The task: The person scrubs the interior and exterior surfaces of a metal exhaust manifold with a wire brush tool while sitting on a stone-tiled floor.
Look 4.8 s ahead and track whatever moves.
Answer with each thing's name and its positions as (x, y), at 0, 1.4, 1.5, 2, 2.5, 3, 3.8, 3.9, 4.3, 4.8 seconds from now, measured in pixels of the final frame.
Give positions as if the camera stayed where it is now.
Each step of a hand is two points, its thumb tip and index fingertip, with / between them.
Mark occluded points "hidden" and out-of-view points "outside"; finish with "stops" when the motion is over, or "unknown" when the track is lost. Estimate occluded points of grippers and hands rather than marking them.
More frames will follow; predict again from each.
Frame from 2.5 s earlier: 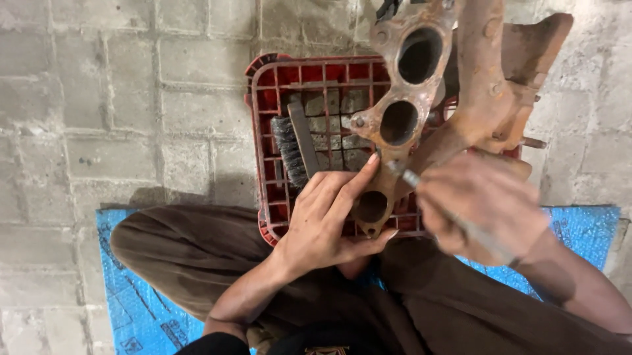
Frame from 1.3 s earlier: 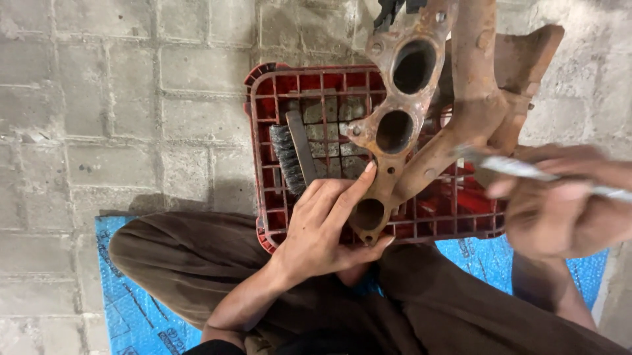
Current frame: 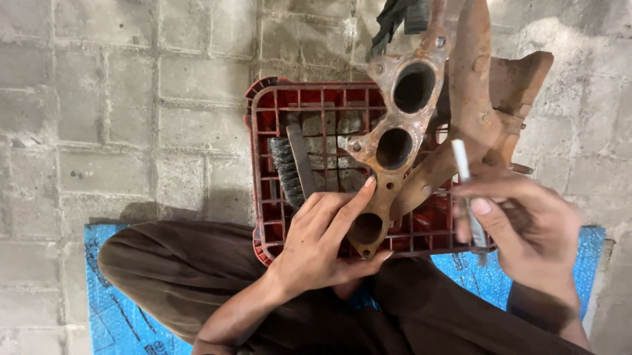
small wire brush with thin metal handle: (470, 202) (424, 224) (432, 225) (496, 239) (405, 216) (396, 214) (427, 237) (426, 240) (438, 231) (402, 154)
right hand: (482, 206)/(475, 190) (389, 207)/(391, 193) (392, 206)/(397, 197) (441, 222)/(421, 210) (389, 204)/(382, 192) (387, 201)/(382, 192) (389, 213)/(392, 200) (393, 217)/(395, 208) (397, 205)/(398, 199) (368, 164)/(367, 152)

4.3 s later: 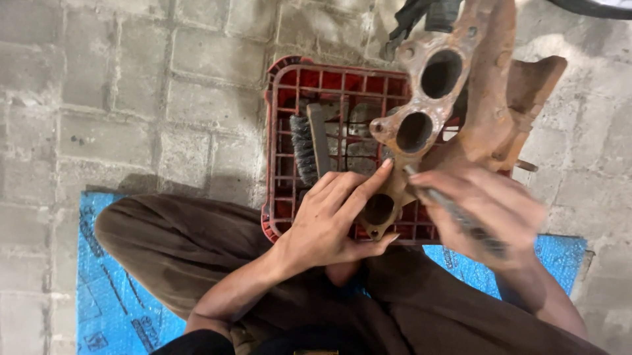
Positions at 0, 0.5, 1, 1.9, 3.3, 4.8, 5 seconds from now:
small wire brush with thin metal handle: (454, 209) (427, 133) (403, 161) (398, 156) (409, 271) (465, 181) (465, 181)
left hand: (397, 235)/(383, 166) (396, 235)/(381, 169) (395, 233)/(379, 169) (395, 233)/(379, 169) (384, 252)/(379, 177) (384, 248)/(363, 249) (375, 241)/(363, 249)
right hand: (414, 184)/(418, 176) (391, 141)/(392, 129) (383, 148)/(380, 132) (373, 146)/(376, 131) (378, 263)/(375, 245) (465, 191)/(462, 176) (463, 190)/(463, 176)

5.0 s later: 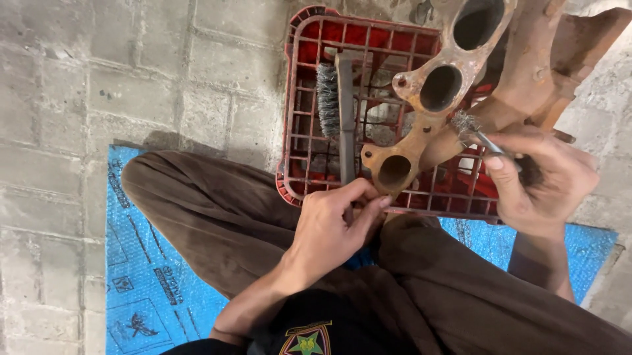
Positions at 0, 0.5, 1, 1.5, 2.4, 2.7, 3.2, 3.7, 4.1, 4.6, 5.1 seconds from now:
small wire brush with thin metal handle: (491, 146) (491, 148) (488, 150) (486, 151) (485, 131) (486, 133) stops
left hand: (388, 202)/(374, 210) (367, 196)/(371, 193) (389, 204)/(381, 208) (371, 193)/(369, 199) (373, 170)/(369, 173) (376, 195)/(377, 196) (382, 193)/(381, 200) (376, 188)/(371, 189) (365, 186)/(355, 192) (399, 203)/(376, 200) (387, 190)/(376, 190)
right hand: (487, 155)/(489, 142) (486, 158)/(486, 138) (484, 158)/(485, 140) (483, 158)/(484, 141) (498, 143)/(516, 128) (497, 145)/(516, 129) (493, 149)/(511, 132) stops

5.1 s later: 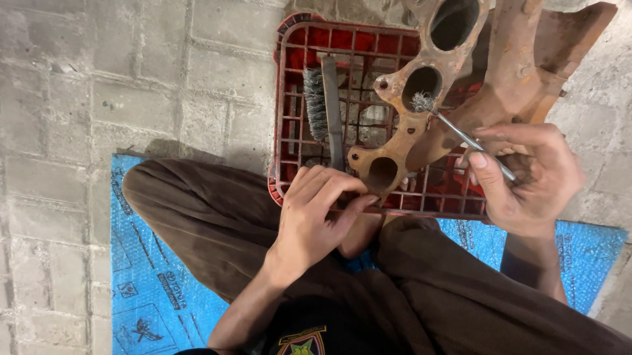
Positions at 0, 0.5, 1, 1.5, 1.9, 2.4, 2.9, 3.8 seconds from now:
left hand: (373, 194)/(361, 194) (376, 201)/(361, 193) (376, 200)/(362, 194) (381, 206)/(365, 195) (381, 206)/(365, 194) (374, 200)/(365, 199) (376, 205)/(365, 199) (377, 206)/(364, 199)

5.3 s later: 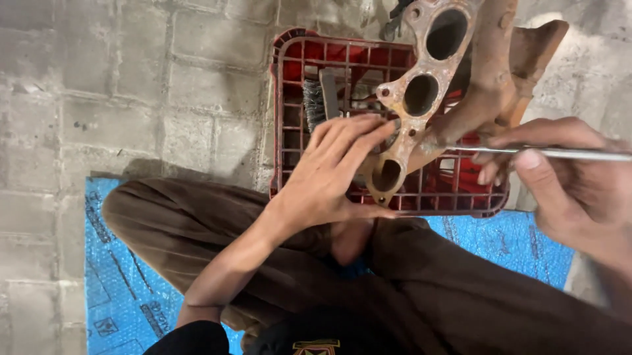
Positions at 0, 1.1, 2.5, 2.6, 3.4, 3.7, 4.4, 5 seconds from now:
small wire brush with thin metal handle: (528, 152) (491, 137) (483, 145) (483, 145) (484, 143) (484, 144) (474, 185) (423, 202)
left hand: (400, 221)/(390, 124) (398, 217)/(382, 143) (395, 216)/(379, 150) (394, 216)/(379, 150) (395, 216)/(379, 148) (396, 216)/(379, 150) (398, 216)/(378, 151) (395, 216)/(374, 147)
right hand: (524, 155)/(505, 137) (445, 155)/(442, 134) (434, 159)/(428, 135) (434, 160)/(427, 136) (438, 159)/(428, 136) (437, 155)/(427, 135) (427, 187)/(422, 179) (401, 197)/(390, 198)

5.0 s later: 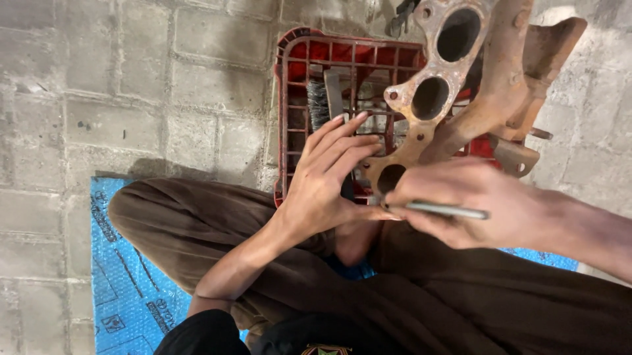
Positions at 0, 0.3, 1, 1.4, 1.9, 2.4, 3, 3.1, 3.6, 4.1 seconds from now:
small wire brush with thin metal handle: (431, 207) (419, 206) (429, 138) (403, 174) (417, 154) (414, 151) (401, 156) (427, 118) (422, 129) (402, 167)
left hand: (401, 221)/(380, 150) (402, 224)/(377, 139) (400, 221)/(364, 174) (398, 221)/(368, 173) (399, 221)/(364, 175) (398, 221)/(368, 174) (399, 218)/(363, 173) (401, 220)/(363, 173) (402, 219)/(366, 175) (399, 216)/(366, 170)
right hand: (408, 201)/(396, 203) (405, 193)/(394, 196) (401, 155)/(384, 145) (388, 183)/(383, 188) (394, 175)/(387, 176) (395, 169)/(386, 171) (385, 169)/(387, 175) (392, 141)/(393, 153) (389, 158)/(386, 165) (379, 177)/(393, 180)

